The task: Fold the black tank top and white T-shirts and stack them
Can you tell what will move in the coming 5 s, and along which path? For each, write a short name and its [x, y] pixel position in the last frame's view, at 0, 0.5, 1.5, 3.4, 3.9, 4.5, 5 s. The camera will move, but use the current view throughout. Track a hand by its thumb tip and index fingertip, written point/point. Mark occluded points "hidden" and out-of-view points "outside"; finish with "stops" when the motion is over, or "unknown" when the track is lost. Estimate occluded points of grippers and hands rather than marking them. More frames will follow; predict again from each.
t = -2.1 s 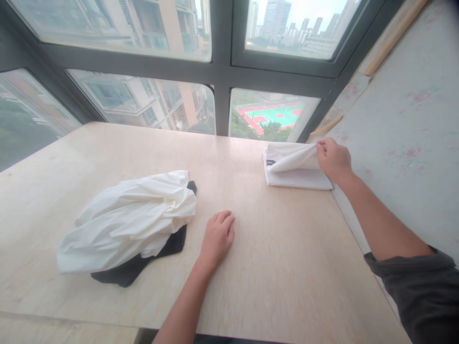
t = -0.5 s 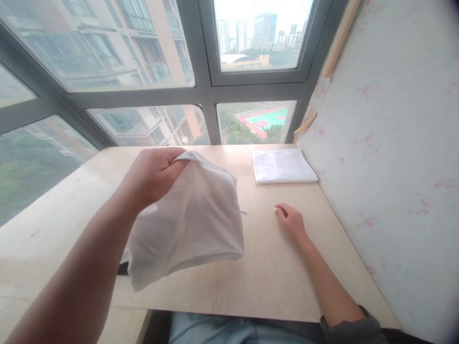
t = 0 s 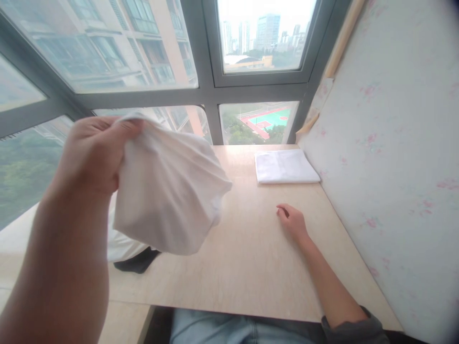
white T-shirt with dark print: [169, 186] [195, 170] [218, 201] [117, 222] [120, 228] stops
left hand: [144, 122]/[149, 140] [163, 126]/[166, 132] [207, 143]/[208, 148] [162, 192]/[159, 191] [218, 212]/[220, 212] [223, 213]/[225, 214] [222, 214]/[225, 214]
right hand: [281, 210]/[276, 209] [280, 210]/[276, 209] [281, 210]/[277, 209] [255, 212]/[253, 211] [254, 210]/[251, 209] [283, 173]/[280, 165] [283, 168]/[283, 170]

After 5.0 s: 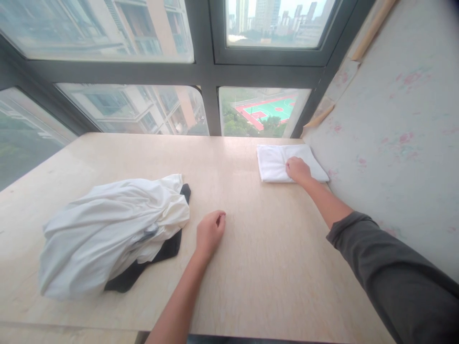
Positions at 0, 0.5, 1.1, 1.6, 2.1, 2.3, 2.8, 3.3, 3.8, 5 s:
plain white T-shirt: [289, 162] [288, 162] [319, 164] [288, 206] [270, 238] [251, 244] [226, 243] [221, 242] [236, 203] [211, 194]
left hand: [222, 217]/[225, 216] [221, 217]/[225, 216] [221, 218]/[225, 216] [225, 227]/[231, 224] [228, 211]/[224, 195] [251, 202]/[244, 198] [215, 187]/[216, 194] [209, 187]/[211, 197] [143, 193]/[159, 177] [158, 167]/[169, 140]
right hand: [288, 165]/[287, 167] [300, 157]/[297, 154] [384, 40]/[381, 33] [336, 66]/[333, 76] [247, 126]/[255, 130] [215, 161]/[219, 158] [237, 223]/[236, 209] [234, 226]/[239, 232] [285, 154]/[281, 158] [244, 95]/[222, 101]

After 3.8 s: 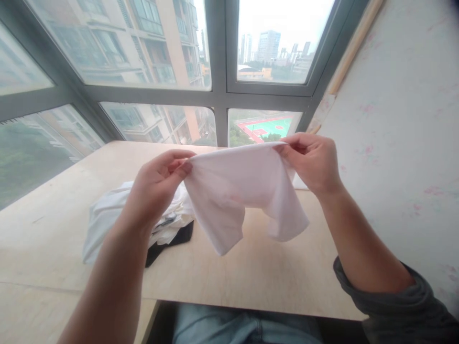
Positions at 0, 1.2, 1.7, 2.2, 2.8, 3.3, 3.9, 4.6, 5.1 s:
plain white T-shirt: [244, 186] [225, 183] [212, 191] [181, 191] [152, 190] [145, 198] stops
white T-shirt with small chest logo: [300, 183] [300, 183] [300, 183] [300, 183] [300, 183] [281, 150] [278, 146] [285, 174] [271, 190]
left hand: [193, 168]/[199, 161] [201, 154]/[206, 140] [181, 143]/[182, 138] unknown
right hand: [274, 147]/[273, 152] [253, 117]/[240, 119] [261, 155]/[256, 150] [283, 190]/[281, 190] [291, 177]/[286, 170] [287, 174]/[285, 176] [299, 164]/[297, 162] [299, 124]/[298, 116] [274, 133]/[270, 131]

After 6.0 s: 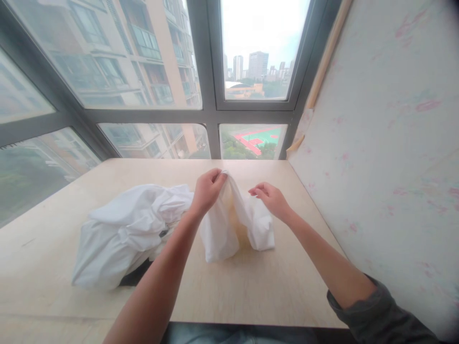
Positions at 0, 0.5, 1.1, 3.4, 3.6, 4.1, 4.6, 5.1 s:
white T-shirt with small chest logo: [235, 220] [225, 212] [245, 196] [137, 186] [151, 224] [146, 225] stops
left hand: [227, 175]/[225, 184] [222, 170]/[203, 181] [215, 168]/[216, 173] [124, 137]/[112, 135] [156, 201]/[149, 195] [177, 207]/[174, 199] [250, 233]/[249, 247] [250, 234]/[249, 248]
right hand: [252, 194]/[251, 194] [254, 183]/[255, 185] [257, 148]/[259, 158] [260, 215]/[258, 210] [265, 219]/[261, 215] [262, 219]/[257, 217] [252, 231]/[255, 246] [252, 232]/[255, 247]

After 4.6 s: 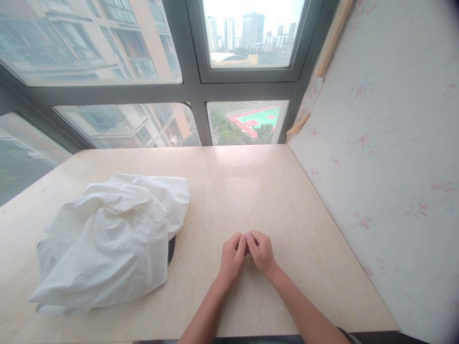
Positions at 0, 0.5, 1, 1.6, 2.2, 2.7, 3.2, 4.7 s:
white T-shirt with small chest logo: [115, 241] [115, 241] [115, 241] [115, 241] [115, 241] [115, 241] [115, 241] [245, 225]
left hand: [246, 235]/[245, 251] [246, 237]/[246, 251] [246, 237]/[246, 251] [246, 238]/[246, 252] [246, 238]/[247, 252] [246, 237]/[247, 251] [150, 243]/[131, 228] [252, 267]/[253, 257]
right hand: [248, 233]/[252, 248] [249, 234]/[252, 249] [249, 234]/[252, 249] [249, 235]/[253, 249] [249, 236]/[253, 250] [249, 235]/[253, 249] [245, 237]/[251, 250] [299, 187]/[297, 185]

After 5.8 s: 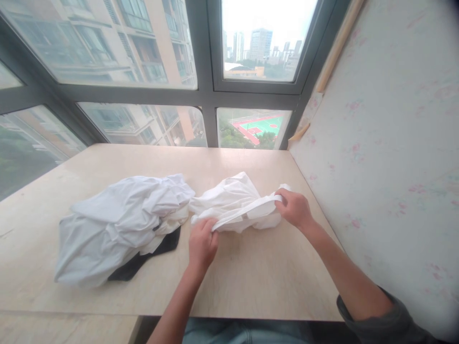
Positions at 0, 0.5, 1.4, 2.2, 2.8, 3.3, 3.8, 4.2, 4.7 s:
white T-shirt with dark print: [86, 254] [86, 254] [86, 254] [86, 254] [86, 254] [83, 254] [71, 250] [74, 253] [74, 253]
plain white T-shirt: [131, 207] [131, 207] [131, 207] [131, 207] [131, 207] [126, 206] [115, 202] [109, 205] [109, 205]
white T-shirt with small chest logo: [238, 205] [249, 208] [249, 217] [271, 190] [246, 219] stops
cream white T-shirt: [168, 226] [168, 226] [168, 226] [168, 226] [168, 226] [182, 216] [172, 209] [170, 210] [168, 212]
black tank top: [147, 256] [147, 256] [147, 256] [147, 256] [147, 256] [169, 240] [154, 236] [157, 236] [160, 236]
left hand: [213, 230]/[219, 223] [210, 203]/[202, 205] [173, 203]/[166, 205] outside/[109, 35] [209, 157]/[208, 155] [182, 204]/[181, 191] [175, 193]/[176, 187] [190, 171]/[185, 168] [187, 166]/[186, 166]
right hand: [278, 201]/[275, 199] [295, 190]/[292, 187] [343, 190]/[344, 199] outside/[385, 9] [270, 149]/[269, 146] [259, 189]/[261, 181] [256, 183]/[258, 176] [260, 187]/[261, 180] [261, 188]/[262, 181]

